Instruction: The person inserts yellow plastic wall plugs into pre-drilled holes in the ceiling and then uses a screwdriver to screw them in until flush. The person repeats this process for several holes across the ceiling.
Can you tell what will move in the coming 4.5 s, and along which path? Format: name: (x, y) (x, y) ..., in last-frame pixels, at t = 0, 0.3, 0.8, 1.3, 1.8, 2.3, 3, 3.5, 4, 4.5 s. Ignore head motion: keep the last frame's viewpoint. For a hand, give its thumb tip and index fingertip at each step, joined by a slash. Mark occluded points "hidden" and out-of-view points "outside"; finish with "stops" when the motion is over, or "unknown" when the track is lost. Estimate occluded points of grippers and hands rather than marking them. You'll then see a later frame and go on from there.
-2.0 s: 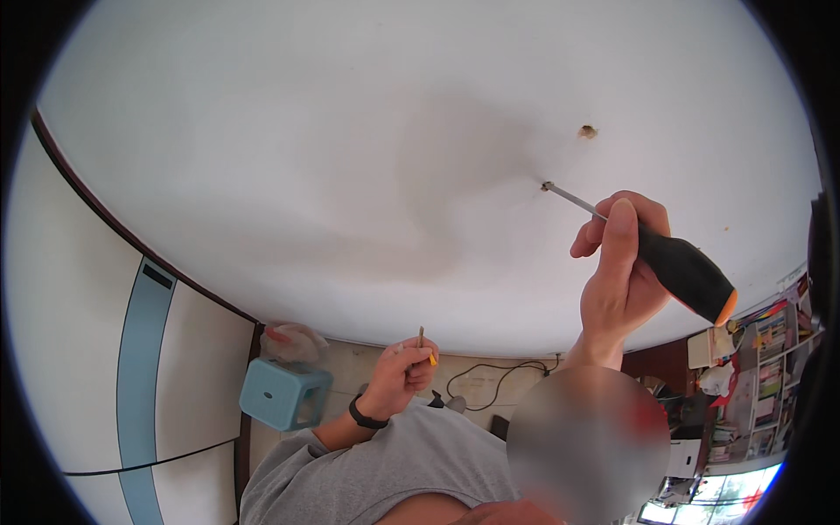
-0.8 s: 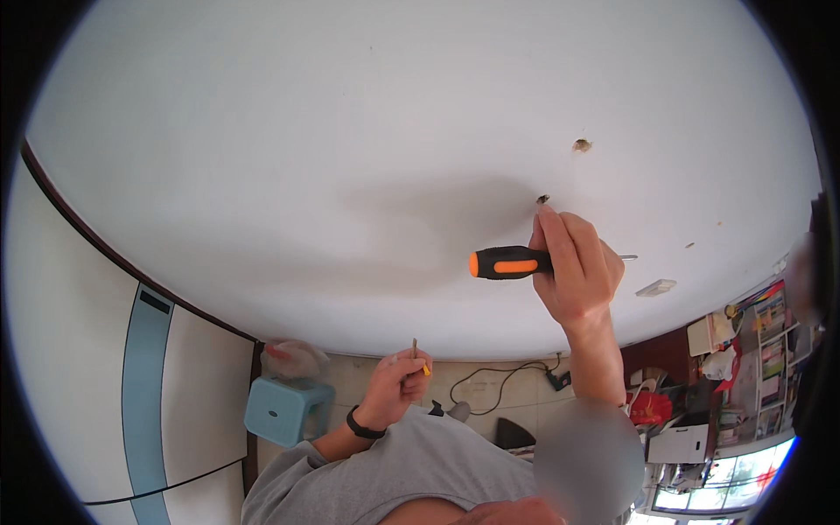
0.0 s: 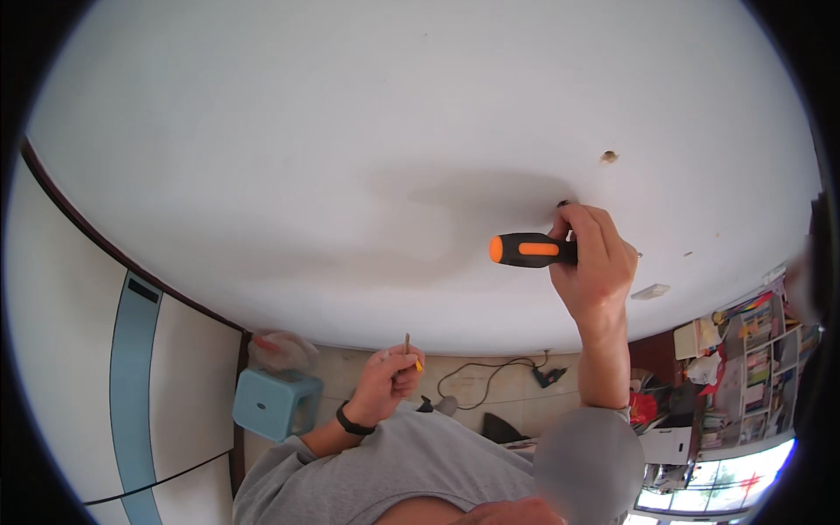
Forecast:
black and orange screwdriver: (550, 251) (555, 258) (556, 264) (490, 367) (549, 352) (605, 247) (592, 251) (597, 242) (578, 227) (608, 291)
yellow plastic wall plug: (419, 366) (417, 365) (433, 358) (451, 351) (513, 331) (566, 215) (558, 210) (555, 206) (550, 208) (548, 206)
thin wooden stick and white strip bunch: (407, 344) (407, 344) (411, 341) (417, 337) (456, 323) (419, 344) (417, 340) (418, 335) (432, 340) (429, 360)
right hand: (568, 238)/(567, 215) (571, 249)/(571, 216) (570, 249)/(571, 221) (465, 356)/(470, 340) (518, 340)/(520, 335) (561, 224)/(575, 220) (552, 221)/(569, 216) (552, 220)/(570, 217) (553, 215)/(566, 214) (568, 279)/(574, 281)

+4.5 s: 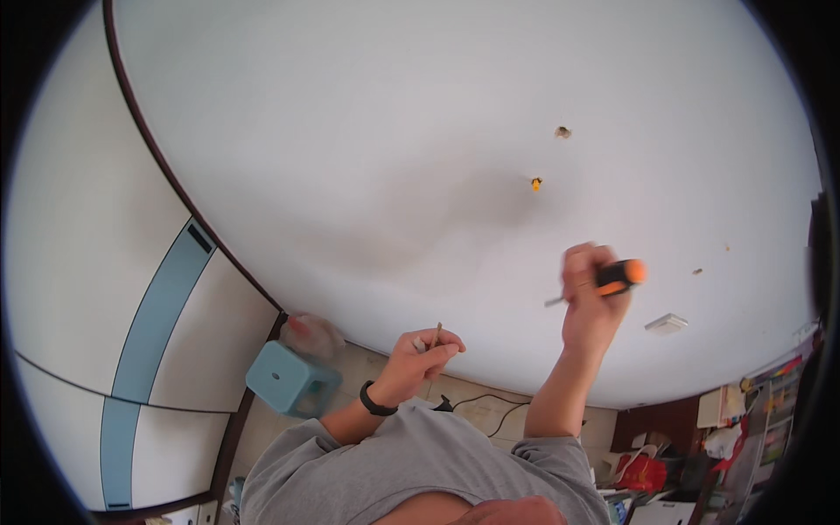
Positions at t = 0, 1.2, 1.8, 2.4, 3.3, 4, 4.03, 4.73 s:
black and orange screwdriver: (606, 281) (510, 305) (550, 262) (555, 250) (567, 264) (558, 245) (559, 252) (549, 241)
thin wooden stick and white strip bunch: (437, 335) (422, 282) (353, 266) (359, 267) (355, 265) stops
left hand: (454, 347)/(459, 348) (430, 282)/(450, 307) (361, 272)/(370, 292) (367, 274)/(372, 293) (364, 273)/(366, 290) stops
right hand: (569, 264)/(574, 267) (520, 325)/(526, 315) (568, 287)/(569, 285) (572, 260)/(572, 266) (583, 281)/(582, 282) (575, 264)/(570, 265) stops

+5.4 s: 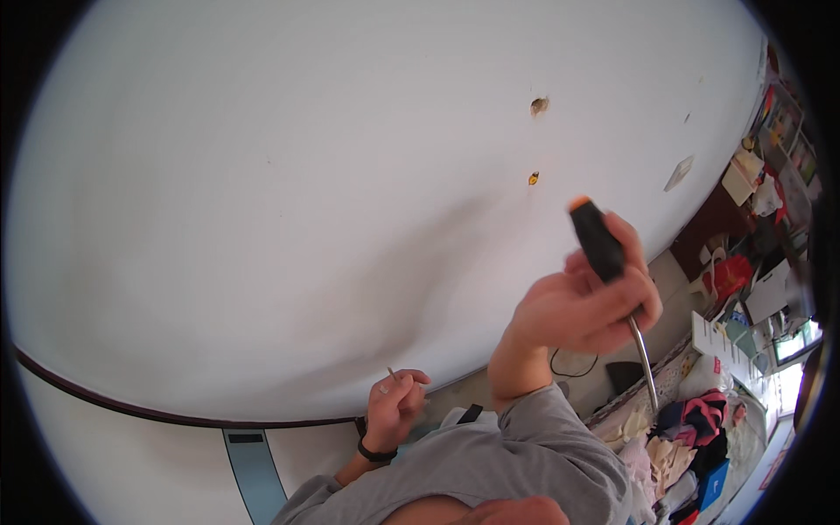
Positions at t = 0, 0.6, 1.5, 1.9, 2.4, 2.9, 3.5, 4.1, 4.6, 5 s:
black and orange screwdriver: (606, 260) (594, 259) (595, 358) (588, 355) (613, 336) (630, 258) (590, 204) (594, 204) (590, 201) (597, 205)
thin wooden stick and white strip bunch: (392, 374) (392, 373) (527, 369) (541, 368) (525, 363) (527, 377) (504, 378) (504, 373) stops
left hand: (406, 375)/(423, 381) (402, 377)/(425, 383) (517, 350)/(549, 342) (532, 354)/(566, 337) (530, 364)/(554, 349) (535, 381)/(551, 373) (512, 383)/(529, 378) (509, 377)/(528, 376) (505, 376)/(520, 387) (506, 372)/(523, 377)
right hand: (626, 239)/(619, 245) (624, 271)/(617, 269) (560, 367)/(557, 357) (562, 364)/(559, 358) (580, 345)/(582, 341) (586, 244)/(587, 241) (553, 179)/(546, 175) (566, 179)/(553, 170) stops

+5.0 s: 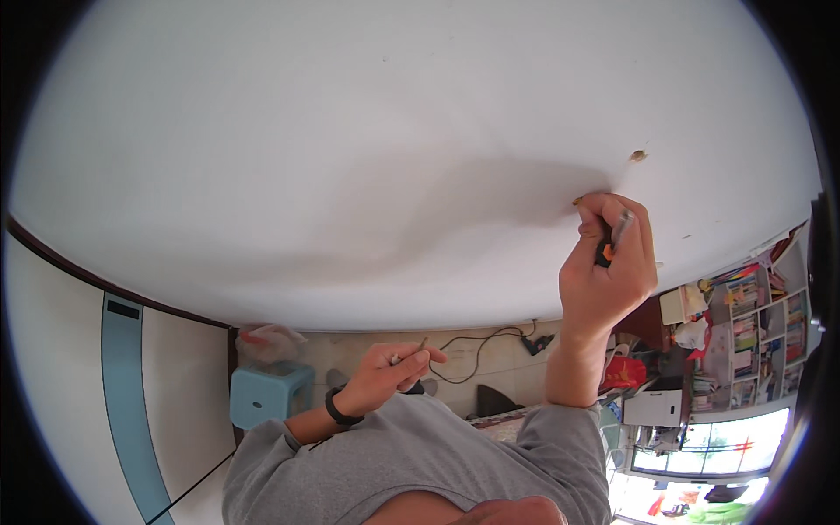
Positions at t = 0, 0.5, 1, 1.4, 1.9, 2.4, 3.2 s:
black and orange screwdriver: (608, 251) (628, 252) (630, 254) (650, 302) (610, 236) (605, 237) (606, 282)
thin wooden stick and white strip bunch: (421, 346) (408, 341) (402, 335) (387, 344) (346, 344) (343, 333) (323, 328)
left hand: (425, 353)/(436, 364) (415, 348)/(426, 361) (407, 343)/(422, 350) (392, 355)/(408, 362) (349, 353)/(366, 360) (345, 342)/(361, 350) (327, 338)/(344, 345)
right hand: (595, 218)/(594, 206) (589, 209)/(600, 207) (596, 213)/(601, 213) (698, 286)/(667, 300) (685, 272)/(640, 295) (668, 298)/(626, 315) (647, 328)/(608, 331)

